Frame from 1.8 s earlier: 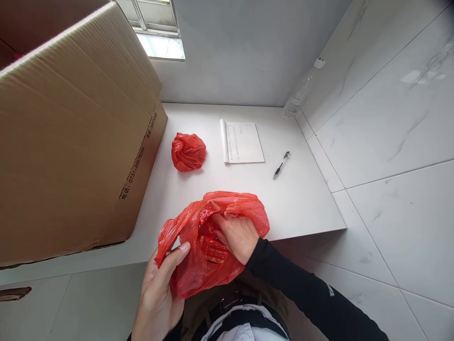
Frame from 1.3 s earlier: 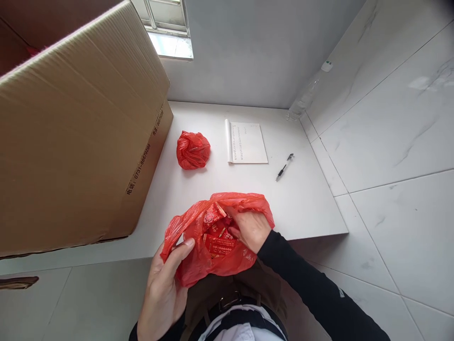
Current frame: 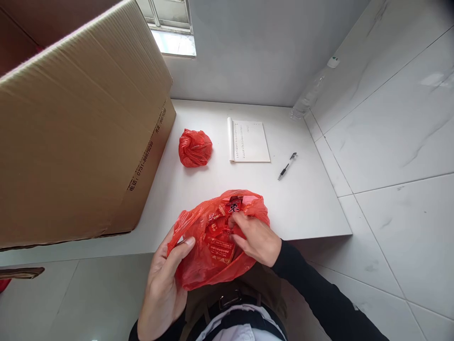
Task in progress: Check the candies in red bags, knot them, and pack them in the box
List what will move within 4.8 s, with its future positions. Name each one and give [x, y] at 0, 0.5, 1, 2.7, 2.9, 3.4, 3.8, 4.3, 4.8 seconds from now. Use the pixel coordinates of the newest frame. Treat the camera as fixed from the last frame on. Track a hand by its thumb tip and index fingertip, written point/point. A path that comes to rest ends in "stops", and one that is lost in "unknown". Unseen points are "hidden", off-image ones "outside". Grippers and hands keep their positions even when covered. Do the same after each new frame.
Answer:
red plastic bag of candies: [215, 241] [216, 242] [219, 238] [206, 254] [227, 266] [225, 260] [223, 252] [223, 241] [220, 229]
left hand: [197, 238]/[193, 225] [196, 238]/[189, 215] [203, 231]/[198, 219] unknown
right hand: [234, 235]/[230, 228] [234, 215]/[228, 214] [226, 233]/[226, 227] [331, 189]/[320, 179] [283, 250]/[280, 225] [263, 211]/[255, 218] [237, 196]/[220, 195] [235, 203]/[232, 205] [264, 198]/[262, 205]

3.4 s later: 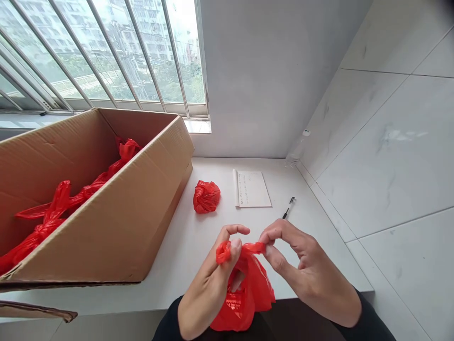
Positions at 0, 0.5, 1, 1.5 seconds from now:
red plastic bag of candies: [241, 292] [239, 291] [238, 280] [235, 275]
left hand: [240, 236]/[248, 236] [236, 275]/[246, 270] [226, 263]/[237, 237] [206, 282]/[211, 252]
right hand: [267, 252]/[261, 257] [247, 240]/[235, 239] [246, 245]/[244, 248] [271, 243]/[270, 249]

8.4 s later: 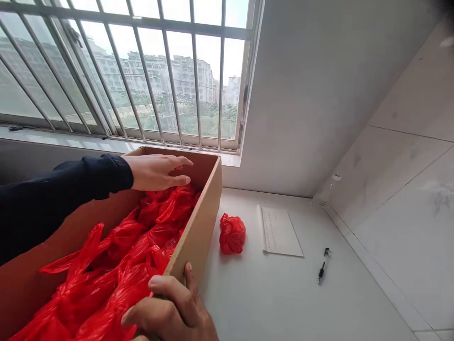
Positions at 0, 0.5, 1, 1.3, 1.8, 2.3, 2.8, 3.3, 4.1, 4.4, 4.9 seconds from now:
red plastic bag of candies: [232, 234] [232, 234] [236, 262] [265, 322] outside outside outside outside outside outside outside
large cardboard box: [131, 251] [146, 215] [220, 279] stops
right hand: [120, 332]/outside [155, 267]/[179, 216] [247, 271]/[246, 269] [311, 312]/[309, 336] [315, 322]/[309, 319] [358, 333]/[346, 330] outside outside/[302, 325] outside outside/[305, 338] outside

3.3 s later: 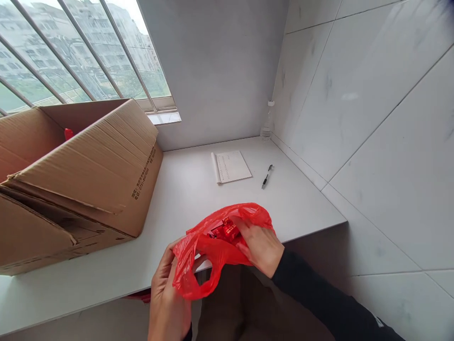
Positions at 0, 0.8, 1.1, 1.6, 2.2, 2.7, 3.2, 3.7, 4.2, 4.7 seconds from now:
red plastic bag of candies: [219, 242] [218, 250] [216, 249] [215, 249] [217, 249] [215, 252] [216, 251] [223, 240] [228, 238] [229, 237]
red and black wrapped candy: [215, 233] [211, 245] [211, 244] [210, 242] [214, 243] [215, 244] [217, 239] [218, 240] [220, 243] [222, 244]
left hand: [191, 250]/[191, 236] [193, 250]/[180, 239] [192, 254]/[182, 247] [190, 252]/[181, 243] [191, 252]/[181, 243] [194, 257]/[183, 245] [191, 260]/[175, 244] [205, 249]/[201, 240] [223, 248]/[210, 232] [221, 254]/[219, 241]
right hand: [243, 243]/[232, 217] [242, 224]/[241, 224] [240, 231]/[233, 222] [228, 228]/[232, 236] [239, 225]/[235, 226] [221, 249]/[218, 238] [223, 237]/[216, 231] [226, 233]/[216, 227] [226, 233]/[221, 235] [227, 230]/[224, 228]

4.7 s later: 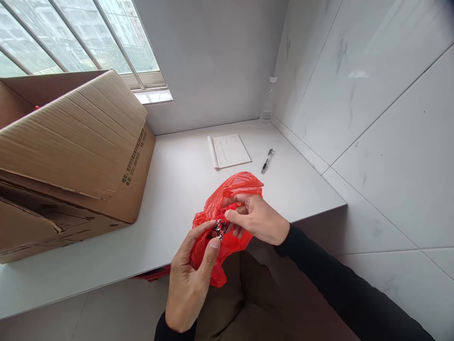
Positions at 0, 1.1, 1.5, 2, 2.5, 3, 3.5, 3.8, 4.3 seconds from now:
red plastic bag of candies: [227, 221] [228, 226] [228, 232] [230, 233] [230, 233] [227, 225] [223, 223] stops
red and black wrapped candy: [220, 228] [216, 230] [216, 226] [222, 227] [222, 229] [216, 223] stops
left hand: [218, 238]/[217, 225] [209, 234]/[218, 234] [206, 237]/[215, 231] [215, 239]/[216, 234] [214, 240]/[214, 239] [217, 236]/[202, 219] [206, 236]/[200, 221] [210, 239]/[201, 220] [211, 238]/[201, 219]
right hand: [224, 214]/[221, 212] [216, 213]/[221, 220] [223, 216]/[224, 220] [227, 208]/[228, 219] [226, 208]/[230, 222] [229, 209]/[230, 218] [230, 214]/[233, 226] stops

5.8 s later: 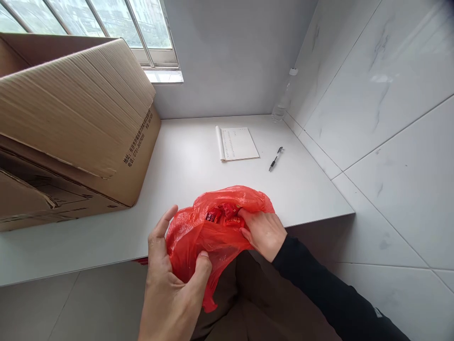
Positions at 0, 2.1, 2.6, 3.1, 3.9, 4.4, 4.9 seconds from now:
red plastic bag of candies: [216, 233] [216, 216] [211, 221] [208, 224] [208, 223] [212, 218] [217, 211]
red candy packet with white label: hidden hidden hidden hidden [226, 203] [237, 207] [230, 241]
right hand: [246, 227]/[241, 220] [262, 198]/[263, 195] unknown

